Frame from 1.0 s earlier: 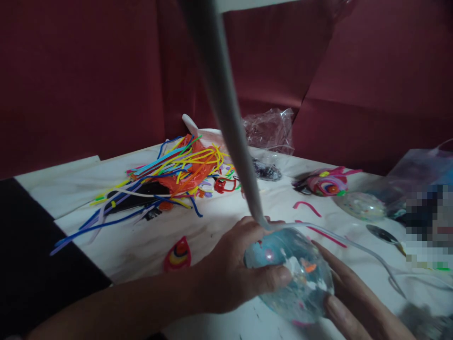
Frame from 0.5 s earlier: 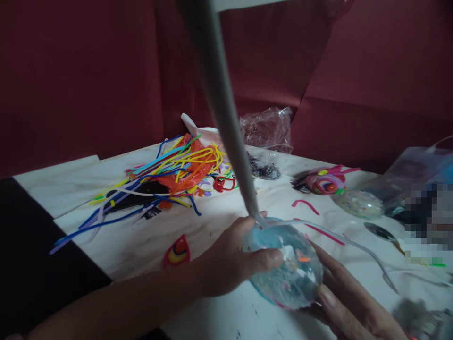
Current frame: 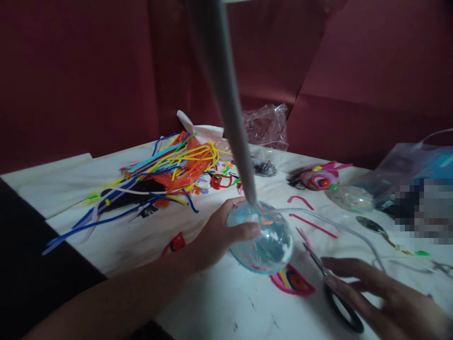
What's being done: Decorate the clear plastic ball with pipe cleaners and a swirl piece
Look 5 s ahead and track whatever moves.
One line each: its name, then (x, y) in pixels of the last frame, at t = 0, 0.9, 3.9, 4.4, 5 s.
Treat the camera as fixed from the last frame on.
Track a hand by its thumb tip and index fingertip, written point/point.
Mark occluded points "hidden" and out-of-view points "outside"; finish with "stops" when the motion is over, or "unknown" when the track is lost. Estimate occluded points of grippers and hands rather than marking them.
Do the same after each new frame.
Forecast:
clear plastic ball with blue pipe cleaner wrap: (260, 237) (251, 230) (281, 259) stops
pink teardrop swirl piece with orange center: (291, 280) (281, 287) (283, 274) (283, 273) (285, 264)
left hand: (263, 227)/(255, 204) (257, 218)/(248, 201) (284, 264)/(274, 228) (285, 268)/(275, 226) (285, 253)/(274, 229)
right hand: (336, 278)/(319, 263) (301, 291)/(284, 266) unknown

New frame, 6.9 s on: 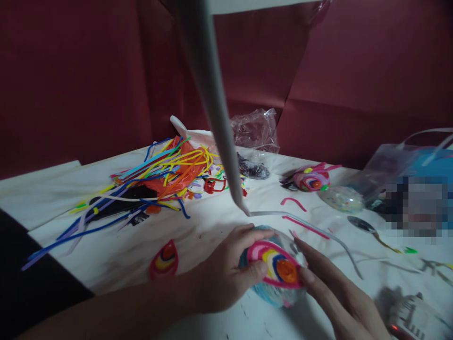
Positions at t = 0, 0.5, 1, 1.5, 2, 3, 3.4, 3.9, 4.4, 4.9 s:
clear plastic ball with blue pipe cleaner wrap: (274, 266) (271, 265) (271, 265) (270, 262) (266, 261) (267, 257) (266, 257) (267, 259) (268, 260) (271, 255)
pink teardrop swirl piece with orange center: (276, 265) (275, 266) (276, 268) (273, 264) (267, 262) (274, 271) (273, 272) (269, 274) (270, 266) (274, 248)
left hand: (268, 265)/(274, 235) (261, 246)/(264, 248) (261, 251)/(257, 250) (261, 249)/(252, 248) (258, 245)/(250, 246) unknown
right hand: (304, 261)/(296, 240) (294, 265)/(291, 240) (295, 266)/(291, 241) (291, 266)/(290, 241) (288, 262)/(297, 261) (303, 272)/(302, 286) (301, 275)/(299, 285) (295, 274)/(303, 270) (292, 261)/(294, 238) (293, 249)/(284, 233)

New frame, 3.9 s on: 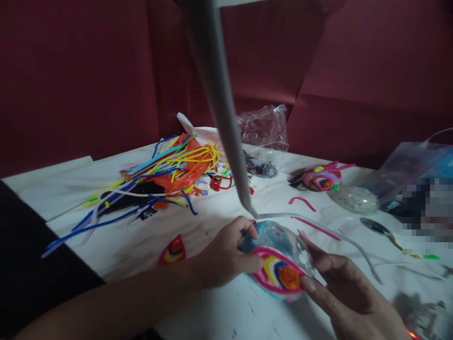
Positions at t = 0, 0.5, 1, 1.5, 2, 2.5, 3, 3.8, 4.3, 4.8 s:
clear plastic ball with blue pipe cleaner wrap: (277, 258) (278, 258) (280, 253) (291, 252) (290, 254) (292, 254) stops
pink teardrop swirl piece with orange center: (280, 272) (279, 264) (284, 246) (295, 239) (289, 241) (292, 241) (295, 239) (296, 241) (286, 241) (286, 243)
left hand: (265, 267)/(253, 242) (269, 260)/(264, 225) (278, 237)/(271, 216) (289, 229)/(289, 221) (275, 226)/(293, 228) (286, 243)/(300, 227) (288, 242)/(301, 225) (291, 244)/(302, 226) (291, 252)/(295, 225) (289, 258)/(293, 227)
right hand: (307, 274)/(314, 270) (303, 261)/(305, 238) (305, 248)/(294, 232) (314, 242)/(301, 233) (312, 244)/(304, 238) (309, 242)/(300, 234) (313, 240)/(301, 232) (318, 243)/(303, 230) (313, 246)/(304, 231) (309, 247)/(304, 228)

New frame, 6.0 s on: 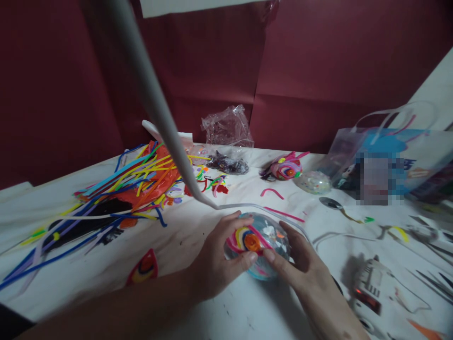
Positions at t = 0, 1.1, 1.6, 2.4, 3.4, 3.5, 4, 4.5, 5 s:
pink teardrop swirl piece with orange center: (248, 241) (250, 241) (251, 242) (255, 252) (262, 254) (261, 253) (258, 241) stops
left hand: (254, 256)/(252, 222) (255, 252)/(241, 211) (245, 233)/(247, 214) (248, 247)/(242, 239) (255, 255)/(251, 215) (254, 251)/(251, 215) (245, 226)/(248, 219) (245, 225)/(247, 223) (245, 225)/(247, 224)
right hand: (265, 242)/(274, 224) (272, 240)/(274, 223) (272, 241)/(274, 224) (276, 241)/(277, 226) (281, 250)/(281, 225) (279, 246)/(277, 224) (275, 238)/(267, 228) (274, 236)/(269, 231) (273, 242)/(264, 231)

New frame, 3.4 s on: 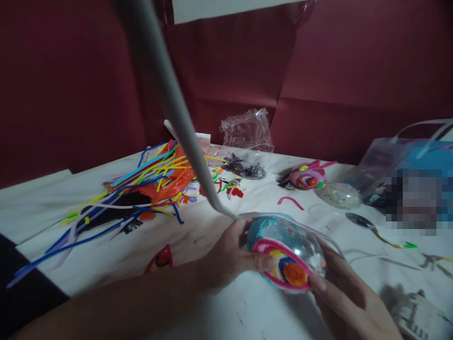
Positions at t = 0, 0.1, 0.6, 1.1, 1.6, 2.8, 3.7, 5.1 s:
clear plastic ball with blue pipe cleaner wrap: (286, 251) (284, 252) (277, 260) stops
pink teardrop swirl piece with orange center: (285, 265) (283, 263) (279, 251) (281, 251) (279, 251) (279, 250) (278, 251) (289, 248)
left hand: (280, 265)/(272, 222) (278, 260)/(272, 222) (266, 233)/(267, 225) (266, 232)/(266, 230) (266, 231)/(266, 230) (265, 231)/(270, 231) (267, 233)/(270, 230) (254, 220)/(273, 231)
right hand: (309, 264)/(305, 237) (306, 259)/(301, 235) (300, 250)/(288, 238) (299, 247)/(289, 241) (298, 254)/(284, 240) (302, 252)/(284, 240) (300, 254)/(287, 240) (302, 258)/(292, 237)

